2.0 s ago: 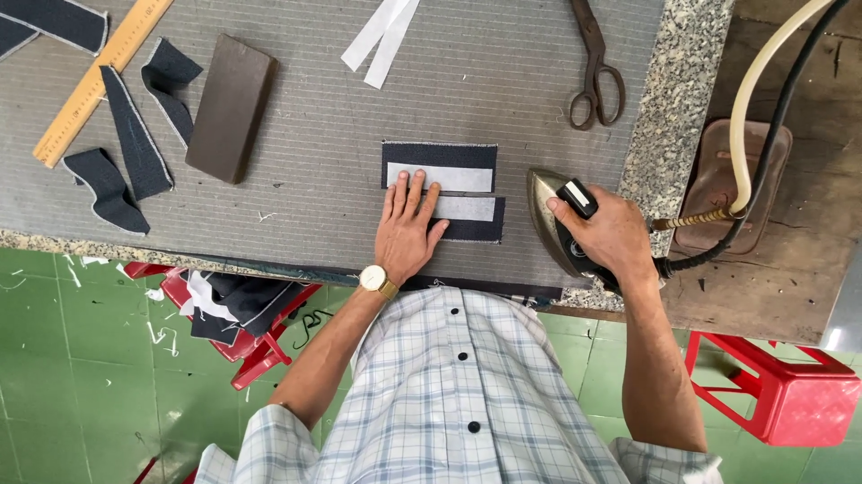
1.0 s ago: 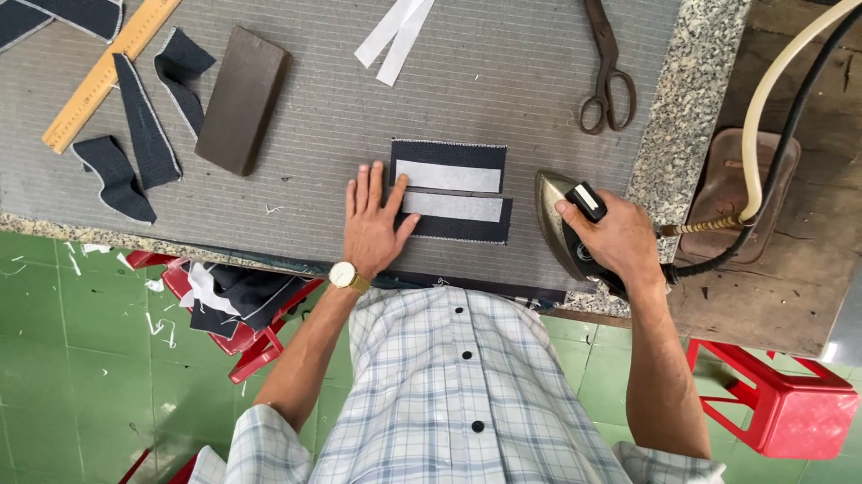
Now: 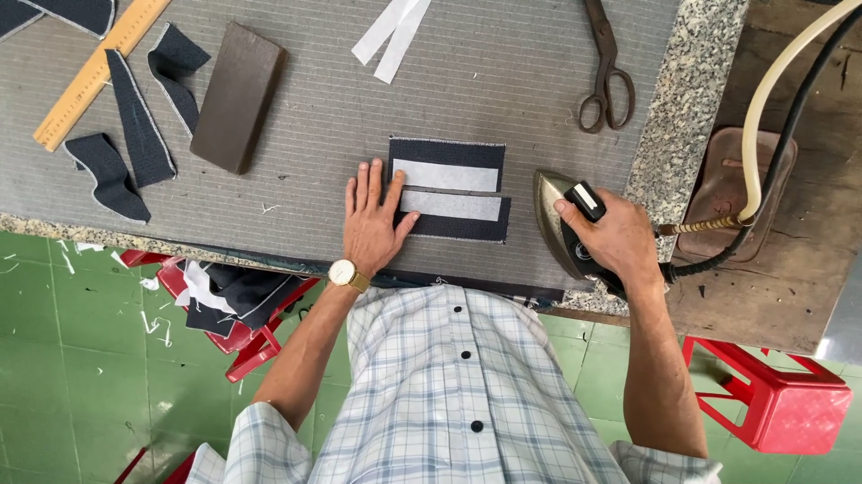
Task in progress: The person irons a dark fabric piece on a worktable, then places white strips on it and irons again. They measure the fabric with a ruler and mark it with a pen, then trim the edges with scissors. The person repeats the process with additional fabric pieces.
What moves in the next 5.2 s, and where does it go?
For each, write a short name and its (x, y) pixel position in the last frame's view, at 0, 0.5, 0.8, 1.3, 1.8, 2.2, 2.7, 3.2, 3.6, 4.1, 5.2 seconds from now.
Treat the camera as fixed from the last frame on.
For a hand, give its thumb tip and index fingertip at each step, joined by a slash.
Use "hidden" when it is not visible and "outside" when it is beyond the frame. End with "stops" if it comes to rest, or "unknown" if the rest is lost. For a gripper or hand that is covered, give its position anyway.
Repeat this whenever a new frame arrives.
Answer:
steam iron with black handle: (580, 231) (582, 231) (582, 231) (582, 231) (545, 216) (484, 194) (528, 202) (462, 177) (391, 165) (435, 172) (396, 166)
left hand: (419, 213)/(402, 173) (407, 213)/(390, 174) (411, 214)/(399, 176) (411, 213)/(399, 175) (410, 214)/(398, 177) (409, 214)/(396, 176) (409, 213)/(395, 174) (406, 215)/(392, 175) (286, 192)/(273, 178) (284, 198)/(274, 181) (281, 201)/(269, 180)
right hand: (557, 205)/(580, 211) (557, 205)/(580, 212) (557, 205)/(580, 210) (556, 206)/(580, 214) (500, 218)/(533, 213) (420, 205)/(450, 200) (480, 200)/(511, 205) (408, 204)/(439, 197) (323, 184)/(353, 175) (366, 190)/(396, 188) (323, 163)/(360, 165)

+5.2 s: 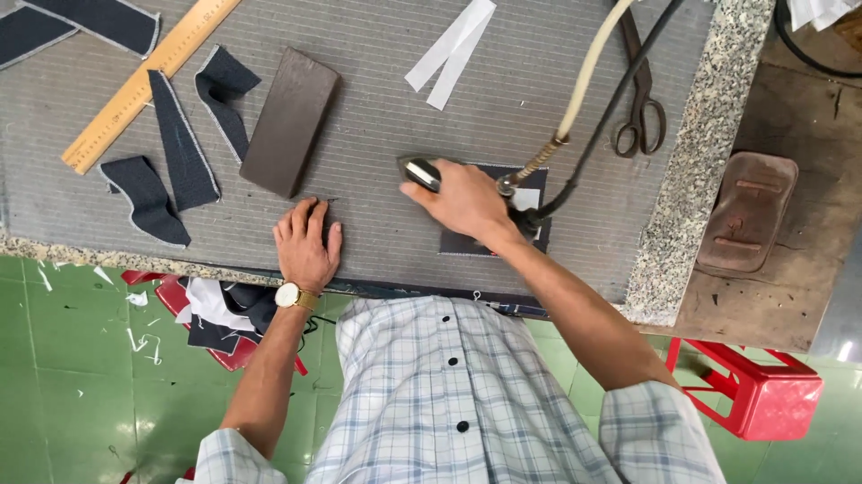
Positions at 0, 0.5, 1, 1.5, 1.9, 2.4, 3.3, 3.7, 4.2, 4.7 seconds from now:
steam iron with black handle: (469, 192) (504, 209) (566, 218) (449, 217) (462, 220) (575, 223) (473, 185) (559, 203) (627, 236) (614, 241)
dark rectangular pressing block: (290, 122) (290, 122) (290, 122) (290, 122) (290, 122) (290, 122) (294, 106) (309, 114) (524, 196) (382, 154)
left hand: (338, 223)/(326, 202) (337, 224)/(328, 203) (336, 220)/(325, 200) (331, 221)/(320, 203) (332, 224)/(323, 204) (334, 220)/(326, 200) (327, 144)/(297, 117) (334, 153)/(314, 122) (502, 216)/(532, 193) (382, 194)/(379, 158)
right hand: (401, 190)/(428, 190) (456, 189)/(479, 183) (553, 177)/(570, 190) (416, 186)/(440, 191) (419, 197)/(446, 187) (573, 177)/(589, 198) (422, 161)/(438, 164) (507, 186)/(520, 190) (613, 199)/(619, 214) (578, 225)/(591, 224)

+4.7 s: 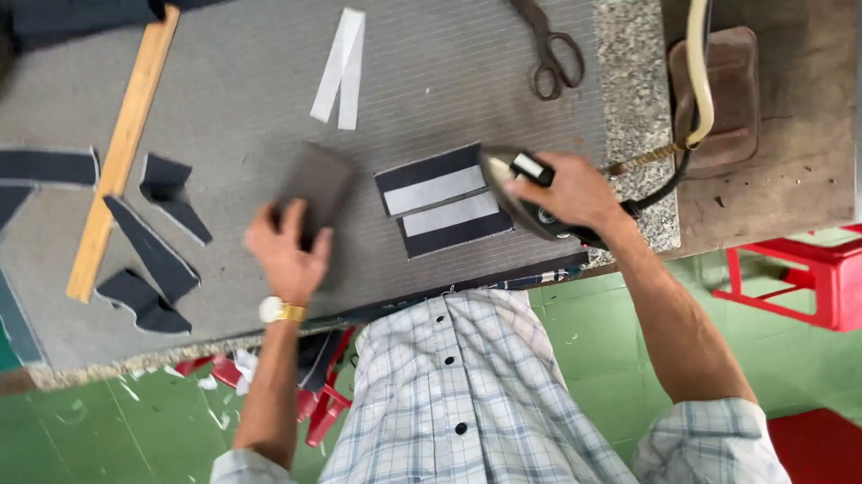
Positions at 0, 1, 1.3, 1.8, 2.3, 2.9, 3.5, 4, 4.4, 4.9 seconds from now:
steam iron with black handle: (550, 195) (479, 191) (541, 182) (579, 176) (583, 182) (645, 181) (753, 100) (750, 100) (738, 103) (751, 96)
dark rectangular pressing block: (312, 195) (263, 209) (409, 211) (453, 198) (239, 224) (241, 236) stops
dark fabric piece with white strip: (431, 179) (431, 179) (431, 179) (431, 179) (431, 179) (431, 179) (456, 178) (435, 142) stops
wooden ruler: (124, 151) (124, 151) (124, 151) (124, 151) (124, 151) (124, 151) (124, 151) (124, 151) (124, 151) (108, 182)
left hand: (326, 230)/(305, 201) (291, 236)/(255, 216) (414, 237)/(408, 208) (445, 226)/(456, 196) (273, 240)/(232, 227) (404, 197)/(395, 172) (427, 172)/(426, 172) (431, 169)/(416, 164) (261, 195)/(252, 192) (134, 140)/(110, 120)
right hand: (505, 194)/(525, 186) (418, 202)/(439, 194) (505, 160)/(523, 164) (555, 147)/(580, 158) (551, 157)/(578, 160) (618, 162)/(646, 153) (757, 34)/(780, 85) (747, 53)/(776, 58) (748, 43)/(765, 30) outside

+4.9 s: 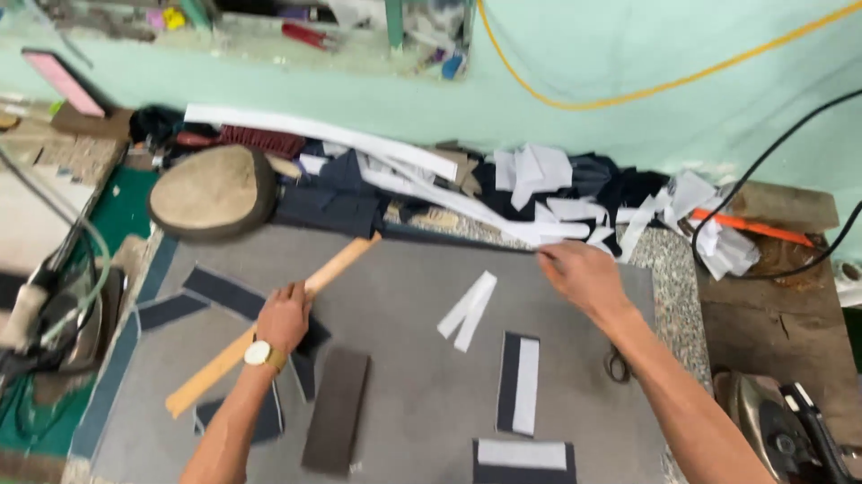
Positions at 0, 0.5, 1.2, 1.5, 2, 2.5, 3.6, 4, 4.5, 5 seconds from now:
wooden ruler: (273, 325) (281, 310) (297, 326) (387, 346) (510, 368) (537, 376) stops
silver pen: hidden hidden (415, 173) (545, 350) (579, 426) (592, 401) (575, 372) (575, 372) (574, 372) (566, 418)
left hand: (309, 303)/(302, 286) (296, 302)/(294, 301) (306, 333)/(307, 314) (399, 344)/(397, 337) (521, 375)/(510, 357) (538, 400)/(531, 363) (533, 395)/(530, 354) (529, 391)/(524, 354) (535, 395)/(530, 354) (538, 398)/(531, 356)
right hand: (537, 256)/(539, 252) (387, 86)/(377, 82) (405, 166)/(400, 162) (527, 329)/(518, 323) (566, 405)/(556, 393) (578, 397)/(573, 388) (567, 376)/(564, 365) (566, 376)/(564, 364) (567, 375)/(564, 364) (559, 421)/(552, 411)

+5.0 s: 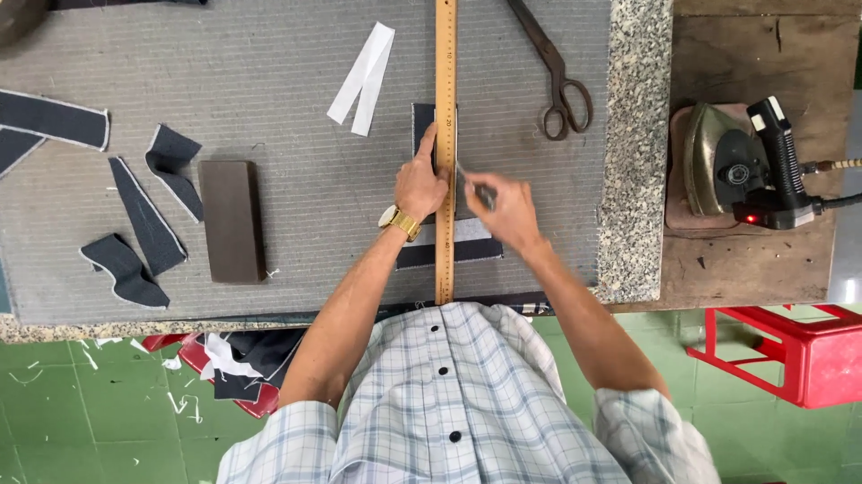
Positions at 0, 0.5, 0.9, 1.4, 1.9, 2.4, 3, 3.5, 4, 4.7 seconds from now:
silver pen: (475, 186) (480, 166) (488, 97) (472, 228) (509, 191) (506, 179) (501, 175) (490, 156) (488, 144) (471, 136)
right hand: (466, 190)/(461, 181) (468, 172)/(472, 175) (475, 94)/(472, 104) (466, 234)/(463, 222) (501, 196)/(498, 184) (497, 182)/(495, 171) (491, 179)/(490, 167) (477, 160)/(477, 147) (478, 149)/(476, 136) (462, 138)/(458, 125)

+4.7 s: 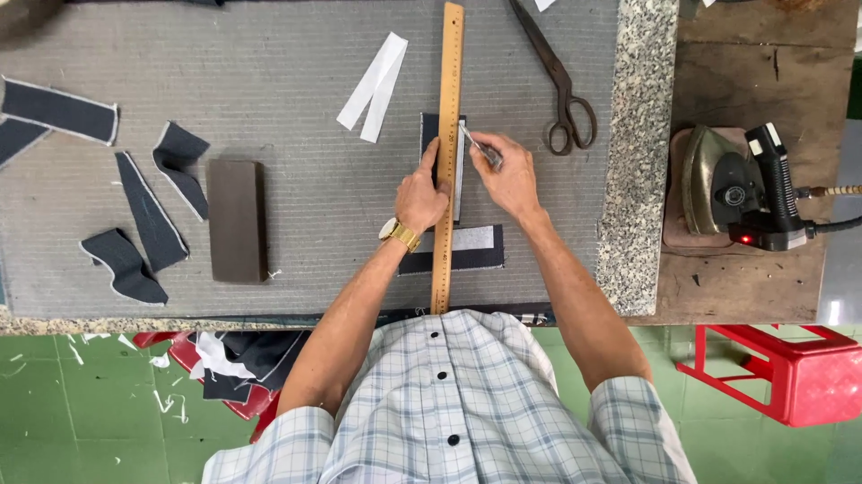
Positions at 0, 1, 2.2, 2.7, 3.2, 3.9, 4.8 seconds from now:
wooden ruler: (447, 159) (448, 153) (319, 157) (319, 157) (309, 164) (285, 142) (285, 142)
silver pen: (481, 147) (481, 184) (323, 70) outside hidden hidden hidden
large metal scissors: (562, 83) (562, 83) (562, 83) (562, 83) (562, 83) (562, 83) (559, 130)
left hand: (446, 187)/(435, 138) (446, 187)/(438, 140) (282, 91)/(278, 61) outside (202, 134)/(213, 126) (448, 220)/(447, 186) (443, 182)/(438, 162)
right hand: (471, 149)/(469, 136) (462, 180)/(460, 175) (341, 91)/(335, 80) outside outside (542, 185)/(546, 162) (559, 188)/(576, 151)

